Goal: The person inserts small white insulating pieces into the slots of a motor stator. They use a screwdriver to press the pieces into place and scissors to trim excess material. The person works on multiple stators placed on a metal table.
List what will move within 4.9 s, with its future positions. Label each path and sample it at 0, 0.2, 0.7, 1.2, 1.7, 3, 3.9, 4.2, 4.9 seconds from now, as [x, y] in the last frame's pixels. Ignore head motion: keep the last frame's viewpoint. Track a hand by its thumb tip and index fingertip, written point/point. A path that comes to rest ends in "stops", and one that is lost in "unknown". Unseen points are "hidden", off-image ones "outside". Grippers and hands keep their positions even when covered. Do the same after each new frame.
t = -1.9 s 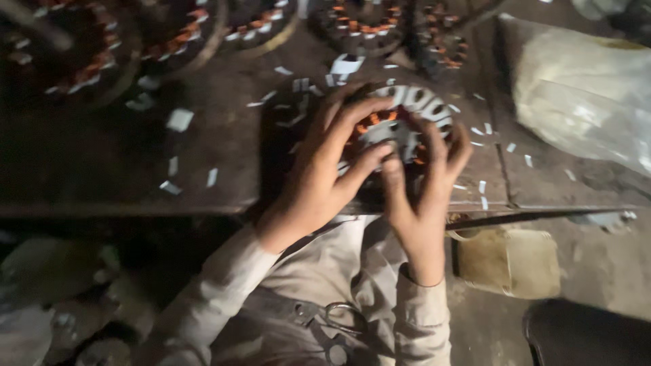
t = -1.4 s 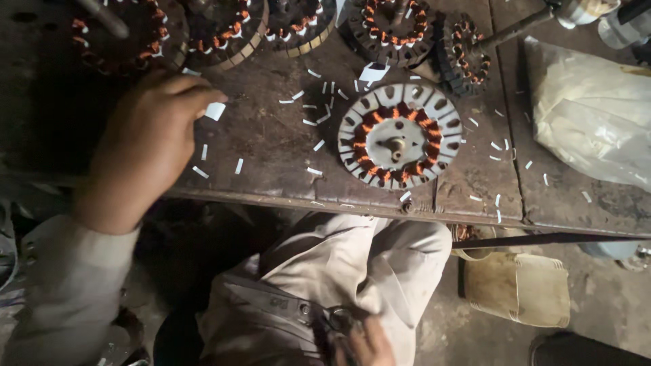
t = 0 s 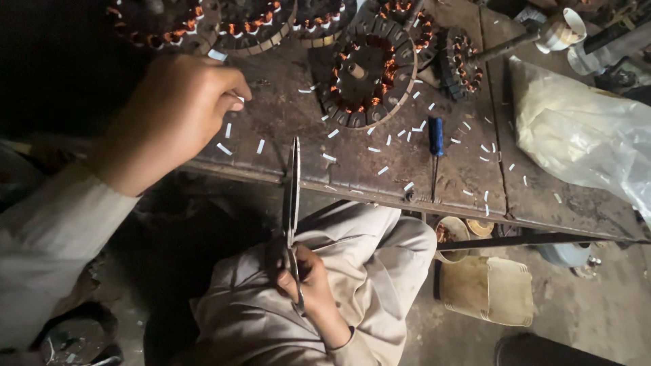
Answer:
copper-wound motor stator with shaft: [368, 73] [368, 73] [368, 73] [368, 73] [368, 73] [392, 95] [428, 150] [422, 154] [424, 156]
large metal scissors: [291, 232] [290, 225] [293, 219] [291, 216] [325, 297] [308, 303] stops
white insulating paper piece: [240, 100] [268, 113] [299, 179] [296, 170] [244, 100] [234, 86] stops
white insulating paper piece: hidden hidden hidden hidden hidden [393, 242] [463, 159] [449, 163] [456, 160]
left hand: [243, 96]/[246, 92] [265, 116]/[264, 104] [292, 184]/[290, 174] [297, 174]/[292, 162] [256, 89]/[237, 79] [392, 116]/[396, 89] [431, 155]/[464, 121] [432, 160]/[456, 132] [439, 164]/[465, 136]
right hand: [279, 276]/[282, 266] [270, 271]/[283, 225] [265, 245]/[279, 209] [278, 246]/[282, 238] [331, 321]/[338, 290] [398, 250]/[405, 240] [465, 172]/[483, 173] [455, 179]/[468, 172] [464, 194]/[469, 166]

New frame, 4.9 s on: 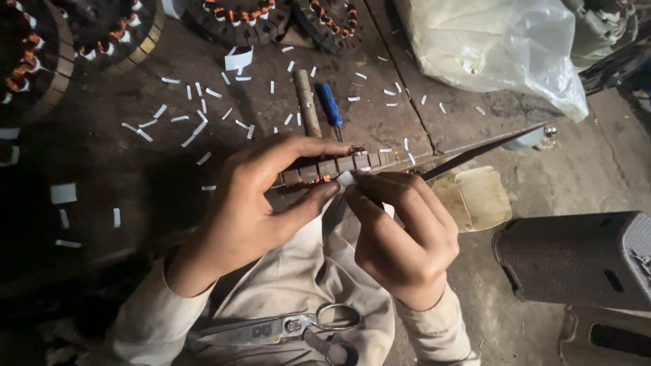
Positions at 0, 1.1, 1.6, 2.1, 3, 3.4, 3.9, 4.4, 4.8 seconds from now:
copper-wound motor stator with shaft: [325, 170] [349, 153] [305, 207] [349, 219] [359, 163] [345, 203] [350, 191] [365, 170] [356, 142]
white insulating paper piece: [346, 179] hidden hidden [363, 224] hidden hidden hidden hidden hidden
right hand: [372, 207]/[357, 184] [335, 219]/[329, 190] [333, 236]/[354, 180] [359, 240]/[381, 208] [364, 185]/[373, 172] [346, 238]/[386, 215] [360, 211]/[411, 178] [364, 184]/[370, 193] [366, 161]/[369, 147]

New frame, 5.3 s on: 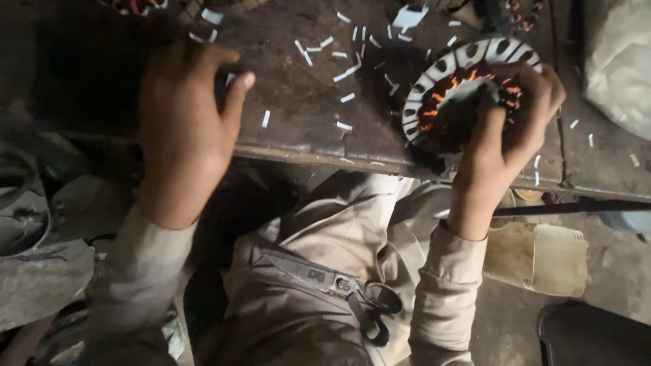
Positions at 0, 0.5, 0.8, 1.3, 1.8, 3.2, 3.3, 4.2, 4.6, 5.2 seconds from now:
copper-wound motor stator with shaft: [471, 100] [438, 103] [438, 103] [460, 114] [470, 131] [479, 144] [477, 145] [440, 161] [442, 158] [444, 156]
white insulating paper piece: [231, 79] [331, 119] [400, 125] [449, 135] [504, 147] hidden hidden [465, 162] [473, 149] [469, 136]
left hand: [249, 80]/[229, 61] [322, 118]/[324, 100] [395, 107]/[397, 97] [458, 110]/[464, 63] [476, 145]/[489, 110] [483, 168]/[510, 126] [478, 169]/[508, 126] [446, 188]/[461, 147] [451, 180]/[467, 135] [448, 170]/[466, 125]
right hand: [492, 107]/[501, 80] [393, 163]/[401, 133] [420, 141]/[427, 121] [507, 130]/[527, 121] [501, 157]/[521, 164] [499, 190]/[509, 160] [493, 182]/[504, 154] [445, 186]/[490, 158] [441, 180]/[492, 156] [413, 171]/[487, 134]

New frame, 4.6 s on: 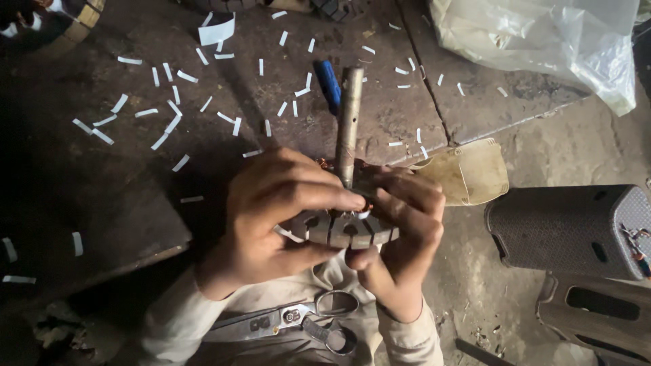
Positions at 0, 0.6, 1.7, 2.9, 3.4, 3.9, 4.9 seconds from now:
copper-wound motor stator with shaft: [341, 213] [342, 217] [341, 170] [335, 164] [329, 160] [341, 173] [329, 161]
blue-handled screwdriver: [330, 87] [330, 87] [330, 87] [365, 199] [345, 200] [369, 202] [418, 236]
white insulating paper piece: [363, 215] [351, 205] hidden hidden hidden hidden hidden
left hand: [355, 250]/[352, 199] [347, 240]/[345, 195] [331, 183]/[317, 135] [343, 182]/[315, 147] [334, 180]/[312, 142] [343, 196]/[334, 153] [316, 175]/[299, 134]
right hand: [345, 251]/[393, 194] [315, 242]/[377, 180] [391, 155]/[365, 126] [397, 235]/[370, 190] [361, 227]/[345, 188] [382, 240]/[365, 187] [411, 259]/[414, 225]

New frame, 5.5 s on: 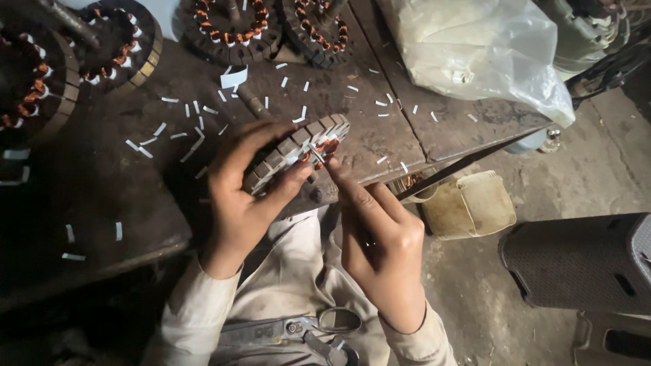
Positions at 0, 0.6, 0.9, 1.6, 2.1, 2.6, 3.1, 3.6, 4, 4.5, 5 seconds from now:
copper-wound motor stator with shaft: [297, 155] [297, 152] [300, 155] [295, 157] [295, 156] [294, 154] [305, 153] [290, 151] [286, 166] [286, 165] [308, 195]
blue-handled screwdriver: [323, 161] [321, 156] [315, 162] [336, 178] [322, 168] [314, 162] [322, 153] [328, 187] [326, 162] [310, 174] [360, 195]
left hand: [304, 169]/[284, 129] [306, 166]/[285, 137] [300, 162]/[285, 138] [296, 167]/[278, 134] [299, 166]/[274, 137] [302, 162]/[275, 137] [311, 162]/[288, 131] [298, 154]/[273, 127] [284, 171]/[257, 144] [290, 180]/[258, 148] [297, 210]/[280, 176]
right hand: [352, 208]/[336, 161] [356, 205]/[328, 155] [318, 221]/[320, 157] [386, 232]/[354, 182] [353, 217]/[337, 173] [345, 222]/[321, 171] [356, 211]/[329, 153] [359, 235]/[340, 191] [352, 201]/[342, 168] [341, 216]/[327, 181] [325, 193]/[334, 164]

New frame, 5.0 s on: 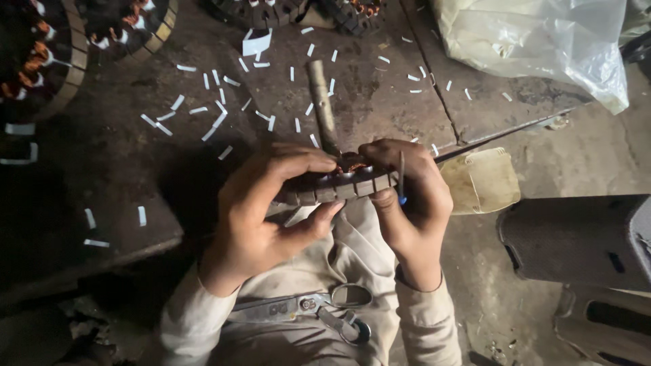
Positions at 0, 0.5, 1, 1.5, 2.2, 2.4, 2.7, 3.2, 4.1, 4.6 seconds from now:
copper-wound motor stator with shaft: [341, 183] [356, 193] [321, 122] [315, 127] [316, 138] stops
large metal scissors: [307, 304] [307, 304] [307, 304] [307, 304] [307, 304] [307, 304] [329, 316] [344, 337] [299, 330] [253, 300]
blue-handled screwdriver: [402, 188] [413, 199] [403, 103] [383, 118] [388, 138] stops
small white paper strip: [19, 129] [19, 129] [19, 129] [19, 129] hidden hidden hidden hidden [65, 196] [182, 269]
left hand: [336, 202]/[322, 164] [354, 230]/[343, 186] [318, 121]/[295, 93] [301, 123]/[271, 97] [167, 173]/[85, 142] [173, 177]/[68, 139] [177, 173]/[68, 136] [170, 171]/[81, 142] [169, 215]/[83, 182] [188, 262]/[184, 239]
right hand: [369, 185]/[376, 152] [379, 189]/[385, 168] [390, 113]/[400, 101] [370, 122]/[378, 95] [358, 313]/[354, 298] [375, 324]/[364, 308] [384, 318]/[368, 292] [389, 321]/[368, 300] [322, 329]/[311, 300] [266, 313]/[269, 287]

